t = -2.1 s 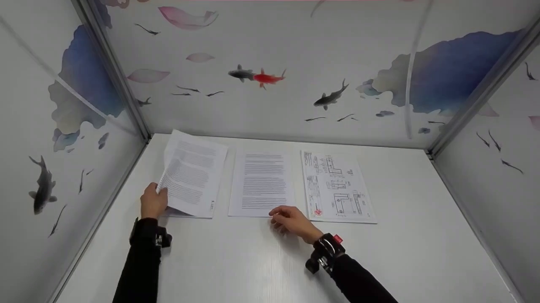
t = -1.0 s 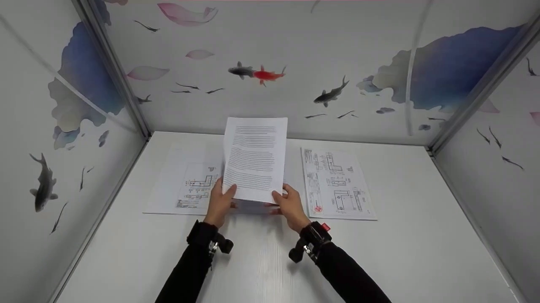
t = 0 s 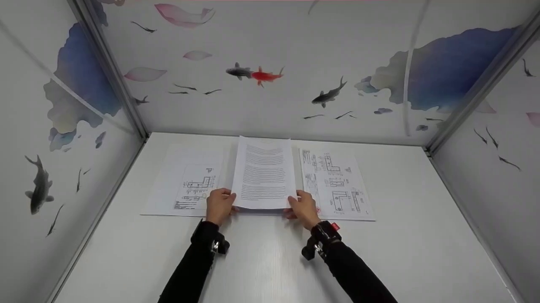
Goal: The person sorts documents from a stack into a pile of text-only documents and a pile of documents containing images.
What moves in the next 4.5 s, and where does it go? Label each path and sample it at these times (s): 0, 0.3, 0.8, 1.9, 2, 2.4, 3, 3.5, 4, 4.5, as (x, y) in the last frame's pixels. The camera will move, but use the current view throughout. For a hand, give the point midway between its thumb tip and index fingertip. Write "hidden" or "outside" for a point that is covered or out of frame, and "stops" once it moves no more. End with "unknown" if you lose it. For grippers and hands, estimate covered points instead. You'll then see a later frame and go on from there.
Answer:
left hand: (239, 195) (238, 197) (237, 199) (230, 201) (226, 200) (203, 193) (165, 205) (164, 201) stops
right hand: (294, 196) (295, 198) (295, 206) (295, 203) (294, 202) (283, 201) (276, 205) (275, 208) stops

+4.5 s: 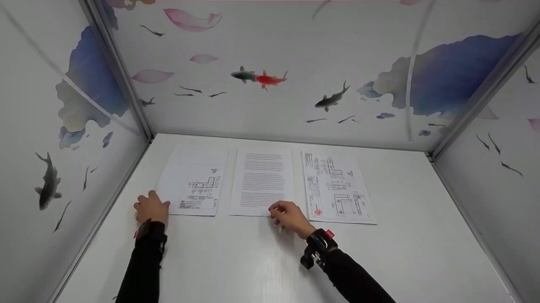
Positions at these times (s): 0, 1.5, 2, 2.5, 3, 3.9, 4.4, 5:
technical drawing sheet: (192, 180) (227, 155) (263, 164) (286, 169) (309, 173) (338, 185) stops
left hand: (167, 200) (199, 182) (232, 183) (261, 197) (284, 196) (311, 208) (312, 210) (312, 216)
right hand: (274, 212) (265, 195) (285, 191) (315, 194) (340, 196) (370, 206) stops

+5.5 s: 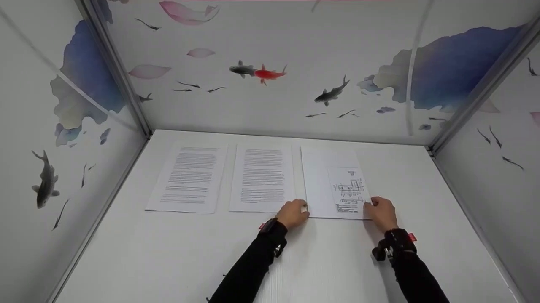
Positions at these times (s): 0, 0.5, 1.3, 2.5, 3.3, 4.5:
printed text sheet: (189, 178) (189, 178) (189, 178) (189, 177) (184, 175) (188, 160)
left hand: (312, 210) (292, 195) (228, 180) (168, 195) (161, 197) (168, 189)
right hand: (372, 202) (369, 197) (316, 200) (297, 206) (294, 208) (275, 211)

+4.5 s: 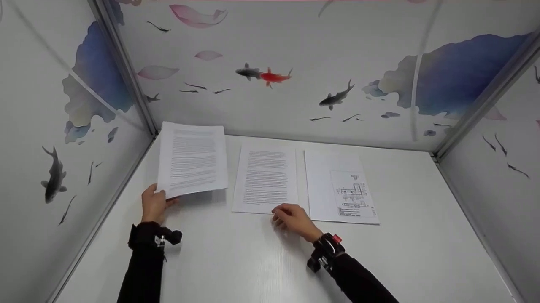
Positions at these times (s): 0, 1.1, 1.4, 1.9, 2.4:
printed text sheet: (193, 159) (266, 171) (267, 175) (267, 179) (266, 180)
left hand: (172, 188) (242, 189) (245, 193) (240, 200) (240, 202)
right hand: (277, 213) (295, 188) (295, 191) (297, 201) (298, 202)

